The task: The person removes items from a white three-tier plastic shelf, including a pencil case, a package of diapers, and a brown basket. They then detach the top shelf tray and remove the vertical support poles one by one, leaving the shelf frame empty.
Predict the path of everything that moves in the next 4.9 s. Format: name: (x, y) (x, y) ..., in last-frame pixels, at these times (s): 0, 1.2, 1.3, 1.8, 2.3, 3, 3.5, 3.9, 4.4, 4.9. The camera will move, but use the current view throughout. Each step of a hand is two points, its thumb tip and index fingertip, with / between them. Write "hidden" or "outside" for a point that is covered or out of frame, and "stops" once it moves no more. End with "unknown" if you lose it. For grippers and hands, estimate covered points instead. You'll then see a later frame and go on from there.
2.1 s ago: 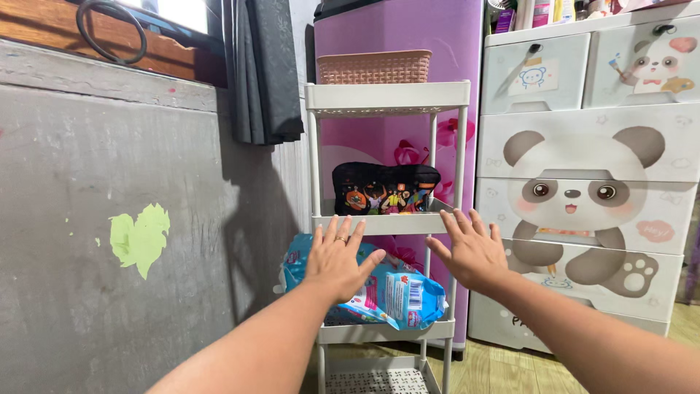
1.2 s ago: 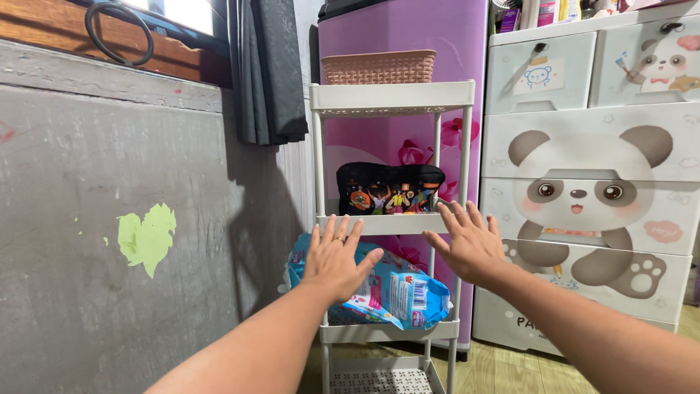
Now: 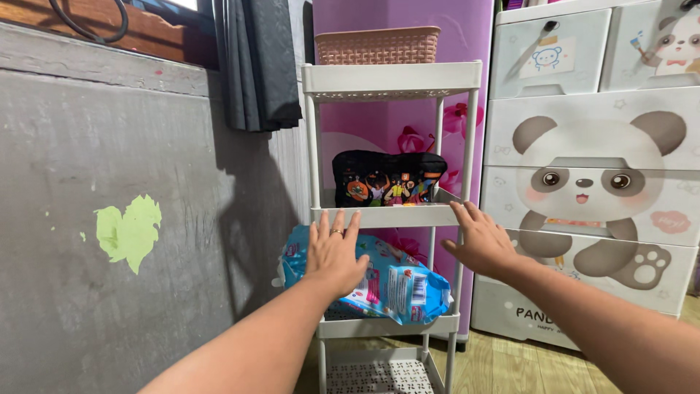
black patterned pencil case: (388, 181) (384, 186) (385, 185) (378, 184) (391, 169) (509, 255) (536, 310) (543, 365) (536, 380) (534, 389)
left hand: (366, 257)/(355, 211) (369, 244)/(352, 212) (371, 244)/(353, 210) (375, 246)/(354, 209) (371, 252)/(353, 210) (395, 266)/(382, 225) (412, 311)/(393, 286) (403, 337)/(384, 308) stops
right hand: (445, 246)/(455, 201) (429, 188)/(434, 154) (430, 189)/(432, 154) (415, 168)/(422, 165) (433, 138)/(446, 138) (523, 201)/(541, 193) (565, 281)/(580, 279) (573, 344)/(582, 345) (576, 377)/(574, 379) outside/(582, 392)

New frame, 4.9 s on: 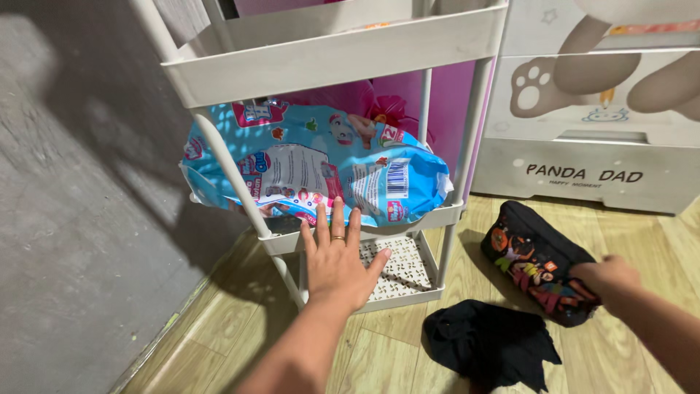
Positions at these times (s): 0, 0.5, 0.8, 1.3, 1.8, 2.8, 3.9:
black patterned pencil case: (539, 263) (545, 296) stops
blue diaper package: (317, 165) (317, 165) (301, 173) (309, 171) (319, 165) (417, 307) outside
left hand: (388, 250)/(355, 206) (385, 254)/(352, 211) (378, 255)/(347, 213) (374, 255)/(346, 214) (322, 183)/(297, 179) (421, 157)/(427, 164) (416, 241)/(391, 203)
right hand: (572, 272)/(596, 261) (472, 194)/(468, 188) (409, 191)/(405, 157) (397, 197)/(389, 169) (426, 127)/(423, 124) (446, 291)/(413, 199) outside

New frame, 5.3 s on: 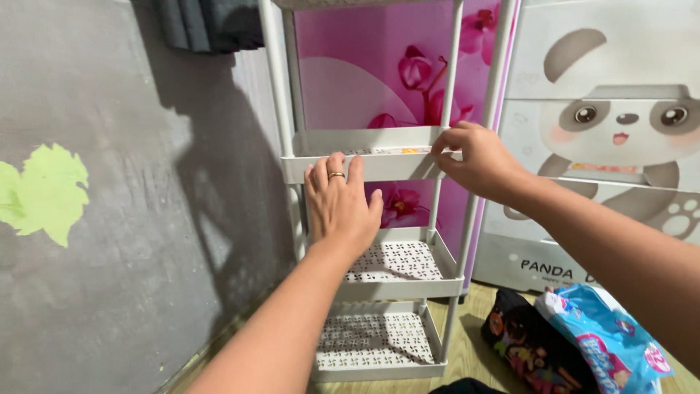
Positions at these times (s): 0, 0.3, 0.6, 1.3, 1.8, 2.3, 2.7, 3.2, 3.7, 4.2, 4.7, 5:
white power strip in plastic wrap: (402, 151) (402, 151) (402, 151) (390, 163) (382, 163) (388, 144) (402, 97) (523, 144) (621, 262) (596, 340) (628, 373) (607, 359)
left hand: (378, 193)/(356, 160) (379, 195)/(347, 159) (380, 198)/(345, 160) (377, 213)/(341, 167) (377, 220)/(342, 169) (377, 225)/(348, 163) (370, 219)/(346, 158) (379, 215)/(354, 159) (429, 307)/(412, 256) (427, 323)/(410, 276) stops
right hand: (439, 159)/(436, 153) (438, 146)/(438, 147) (430, 150)/(433, 144) (419, 162)/(432, 153) (414, 161)/(430, 149) (428, 135)/(422, 119) (452, 88)/(456, 73) (578, 148)/(581, 132) (662, 279)/(653, 278) (640, 378)/(641, 365) outside outside/(630, 391)

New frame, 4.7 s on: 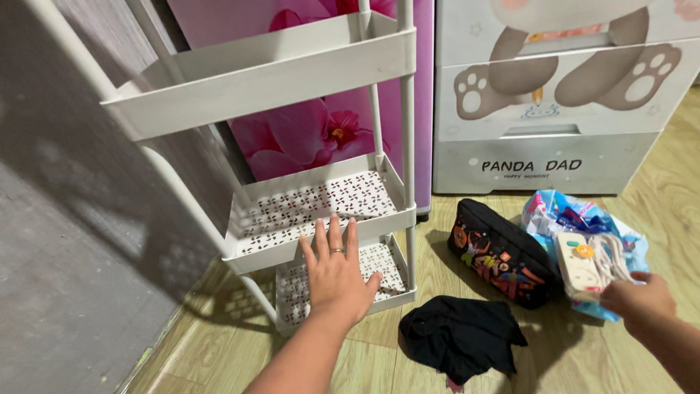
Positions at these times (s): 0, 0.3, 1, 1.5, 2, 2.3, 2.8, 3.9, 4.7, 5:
white power strip in plastic wrap: (591, 260) (570, 250) (573, 251) (605, 314) stops
left hand: (379, 274)/(351, 216) (381, 272)/(348, 217) (384, 273)/(348, 216) (362, 277)/(344, 218) (243, 123)/(230, 72) (164, 45)/outside (96, 9)/outside outside outside (20, 14)/outside
right hand: (604, 287)/(615, 280) (586, 285)/(588, 272) (561, 295)/(564, 264) (477, 226)/(468, 199) (411, 61)/(395, 19) (391, 1)/outside outside unknown

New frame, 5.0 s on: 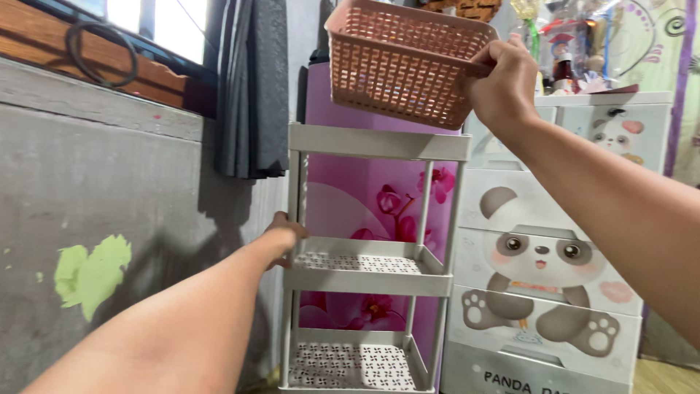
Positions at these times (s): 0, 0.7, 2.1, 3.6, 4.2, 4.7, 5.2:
brown woven plastic basket: (408, 66) (431, 192) (579, 363) outside outside outside outside
left hand: (306, 232)/(288, 217) (325, 241)/(312, 225) (400, 377)/(394, 334) outside/(405, 375) outside/(406, 374) outside/(405, 375) outside/(404, 377)
right hand: (461, 77)/(477, 71) (495, 203)/(495, 195) outside outside outside outside outside

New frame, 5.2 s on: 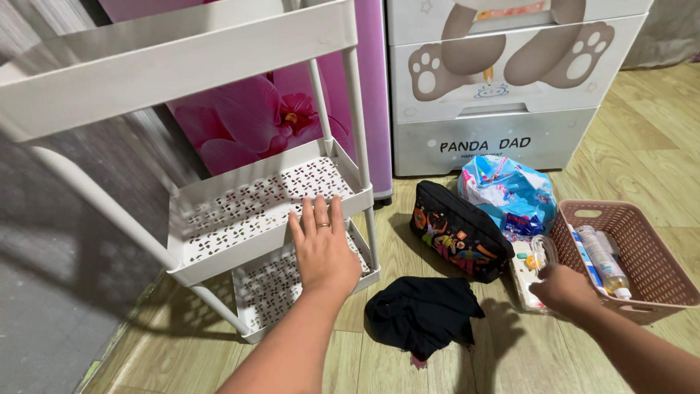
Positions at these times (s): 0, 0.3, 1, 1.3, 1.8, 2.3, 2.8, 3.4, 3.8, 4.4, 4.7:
white tiered plastic shelf rack: (184, 68) (184, 68) (109, 94) (85, 95) (18, 102) (54, 103) (53, 114) (117, 123) (95, 141) (76, 145) (63, 155)
left hand: (344, 251)/(332, 196) (326, 228)/(337, 202) (257, 271)/(264, 271) (246, 273)/(259, 265) outside outside unknown
right hand: (531, 288)/(542, 278) (459, 242)/(459, 239) (299, 198)/(307, 201) (291, 207)/(298, 214) (301, 51)/(301, 65) unknown

